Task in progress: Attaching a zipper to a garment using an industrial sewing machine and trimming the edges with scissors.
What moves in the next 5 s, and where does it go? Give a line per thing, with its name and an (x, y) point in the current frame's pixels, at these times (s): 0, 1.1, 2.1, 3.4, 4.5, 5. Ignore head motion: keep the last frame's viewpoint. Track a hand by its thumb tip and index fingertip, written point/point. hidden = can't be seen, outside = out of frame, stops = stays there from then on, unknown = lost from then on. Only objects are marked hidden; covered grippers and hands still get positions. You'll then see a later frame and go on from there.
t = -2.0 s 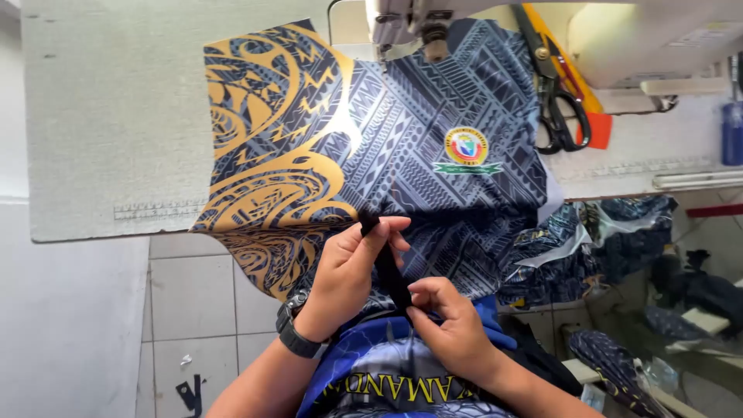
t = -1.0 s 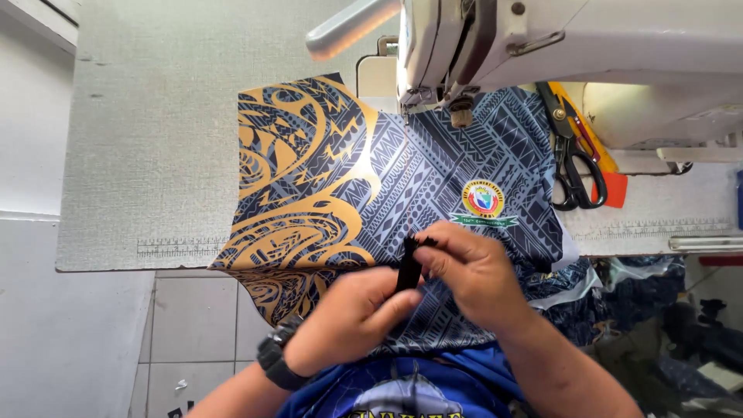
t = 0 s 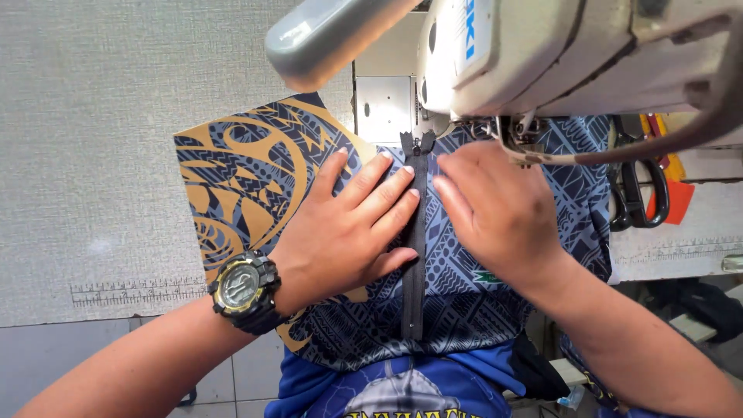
navy and gold patterned garment panel: (401, 238) (405, 227) (400, 222) (401, 233) (402, 242) (404, 241)
black zipper: (413, 238) (416, 222) (423, 217) stops
left hand: (419, 254)/(414, 196) (407, 217)/(411, 174) (428, 231)/(412, 163) stops
right hand: (441, 173)/(441, 162) (404, 343)/(415, 282) (416, 338)/(431, 280) (427, 170)/(425, 138) (429, 169)/(429, 138) (427, 170)/(431, 138)

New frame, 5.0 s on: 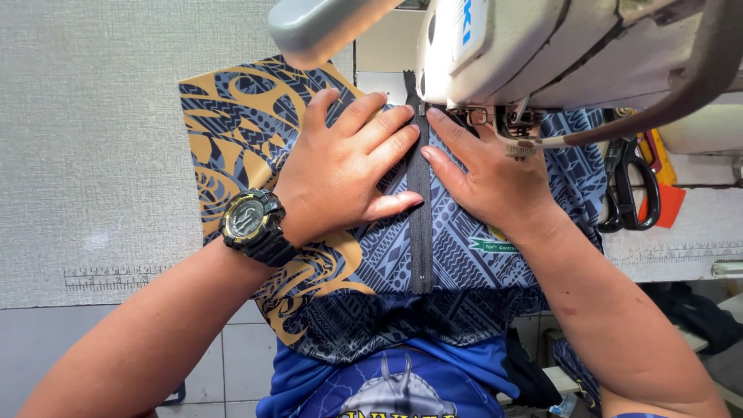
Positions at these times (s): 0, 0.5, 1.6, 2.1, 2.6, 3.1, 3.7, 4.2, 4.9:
left hand: (426, 199)/(411, 128) (426, 198)/(411, 128) (428, 200)/(415, 130) (428, 194)/(418, 124) (425, 198)/(414, 128) (425, 200)/(413, 131) (423, 202)/(414, 131) (423, 197)/(415, 127) (388, 217)/(415, 181)
right hand: (427, 143)/(433, 111) (428, 143)/(434, 110) (430, 148)/(431, 118) (438, 144)/(438, 108) (431, 149)/(436, 114) (455, 138)/(439, 99) (462, 126)/(431, 92) (465, 129)/(438, 93) (423, 288)/(429, 275)

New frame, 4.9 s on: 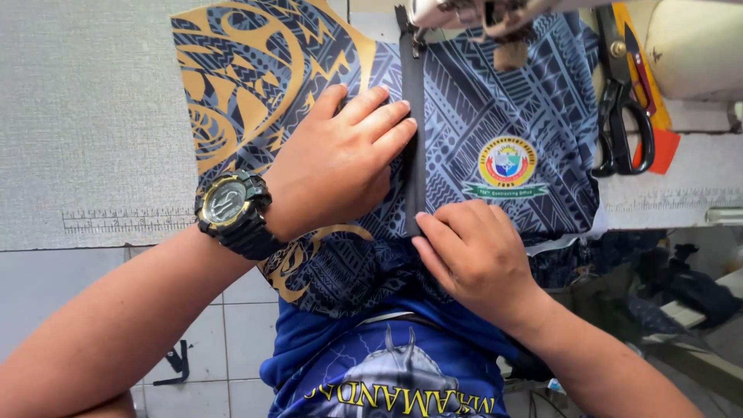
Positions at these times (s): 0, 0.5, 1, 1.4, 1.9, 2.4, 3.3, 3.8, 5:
navy and gold patterned garment panel: (395, 151) (396, 148) (398, 147) (400, 149) (397, 147) (396, 157) (395, 169) (401, 180) (392, 179)
black zipper: (413, 122) (415, 115) (411, 97) (411, 112) (412, 122) (413, 115) (412, 136) (413, 135) (411, 142)
orange tailor's chalk: (661, 151) (661, 151) (661, 151) (661, 151) (661, 151) (661, 151) (661, 151) (661, 151) (486, 184)
left hand: (383, 163)/(410, 125) (399, 133)/(407, 130) (407, 139)/(408, 125) (396, 137)/(408, 139) (406, 157)/(412, 142) (405, 148)/(412, 126) (408, 185)/(409, 178) (410, 189)/(411, 177) (410, 195)/(405, 192)
right hand: (418, 234)/(423, 221) (435, 212)/(432, 205) (412, 177)/(419, 149) (416, 177)/(423, 151) (428, 178)/(423, 158) (419, 171)/(423, 144) (426, 211)/(427, 191) (697, 196)/(699, 180) (476, 188)/(478, 158)

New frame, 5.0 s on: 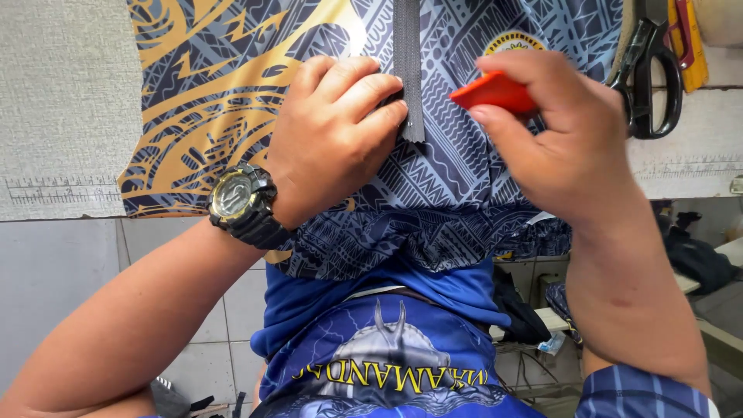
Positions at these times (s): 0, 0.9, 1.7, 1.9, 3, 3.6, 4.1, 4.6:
navy and gold patterned garment panel: (383, 93) (375, 92) (375, 92) (382, 95) (378, 77) (371, 36) (376, 27) (363, 36)
black zipper: (406, 44) (408, 45) (407, 45) (407, 49) (409, 24) outside outside outside
orange tailor's chalk: (493, 95) (434, 99) (741, 112) (741, 112) (741, 112) (741, 112) (741, 112) outside
left hand: (403, 111)/(399, 111) (404, 117)/(397, 115) (406, 113)/(399, 111) (403, 114)/(400, 113) (400, 112)/(401, 99) (395, 40)/(394, 18) (397, 23)/outside (393, 31)/outside
right hand: (481, 106)/(486, 64) (439, 107)/(427, 104) unknown

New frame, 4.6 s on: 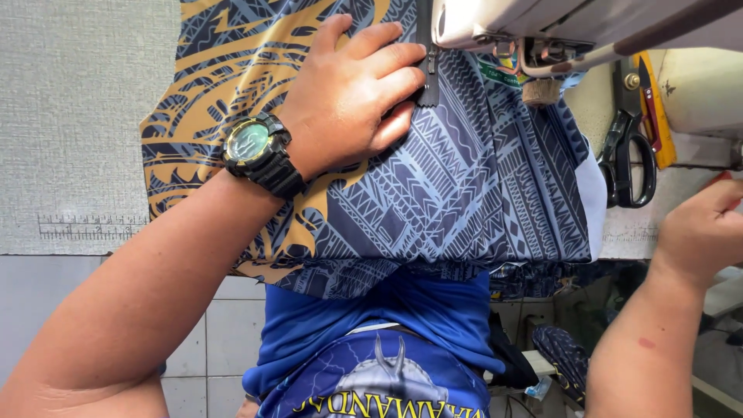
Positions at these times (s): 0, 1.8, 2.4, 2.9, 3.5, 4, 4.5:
navy and gold patterned garment panel: (383, 110) (362, 118) (316, 93) (233, 102) (251, 172) (253, 145) (242, 148)
black zipper: (425, 46) (391, 61) (309, 8) (219, 43) (246, 129) (240, 115) (236, 113)
orange tailor's chalk: (726, 181) (723, 211) (723, 211) hidden hidden hidden hidden
red thread snips: (648, 108) (648, 108) (648, 108) (648, 108) (578, 200) (439, 191) (328, 194)
left hand: (410, 109)/(414, 82) (385, 172)/(402, 129) (318, 111)/(330, 65) (261, 182)/(270, 144) (311, 221)/(284, 161) (303, 211)/(275, 152) (301, 207)/(271, 150)

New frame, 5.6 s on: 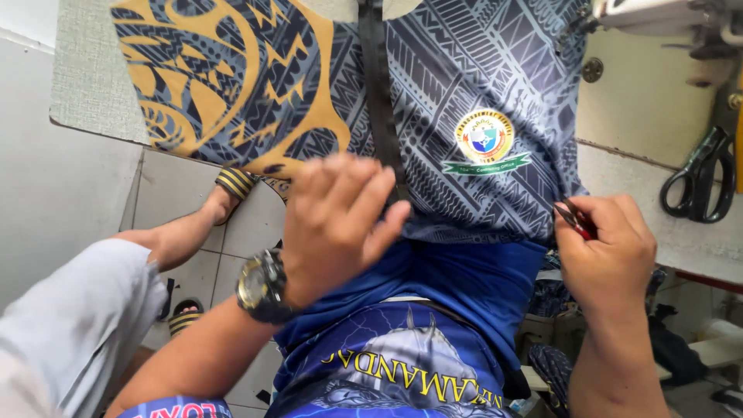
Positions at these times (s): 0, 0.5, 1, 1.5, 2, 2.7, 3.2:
navy and gold patterned garment panel: (377, 128) (327, 136) (330, 175) (338, 191) (328, 190) (368, 352) (207, 325)
black zipper: (380, 99) (385, 44) (365, 71) (373, 91) (358, 69) (352, 212) (348, 317)
red thread snips: (577, 221) (526, 247) (458, 282) (458, 294) (623, 213) (741, 213) (741, 213)
left hand: (409, 203)/(392, 167) (399, 241)/(388, 213) (354, 240)/(345, 220) (372, 260)/(355, 232) (338, 243)/(329, 215) (255, 341)/(282, 315) (201, 160)/(185, 128)
right hand: (553, 211)/(565, 201) (274, 305)/(268, 286) (424, 275)/(430, 255) (416, 262)/(416, 245) (578, 194)/(600, 183) outside (450, 402)/(434, 365)

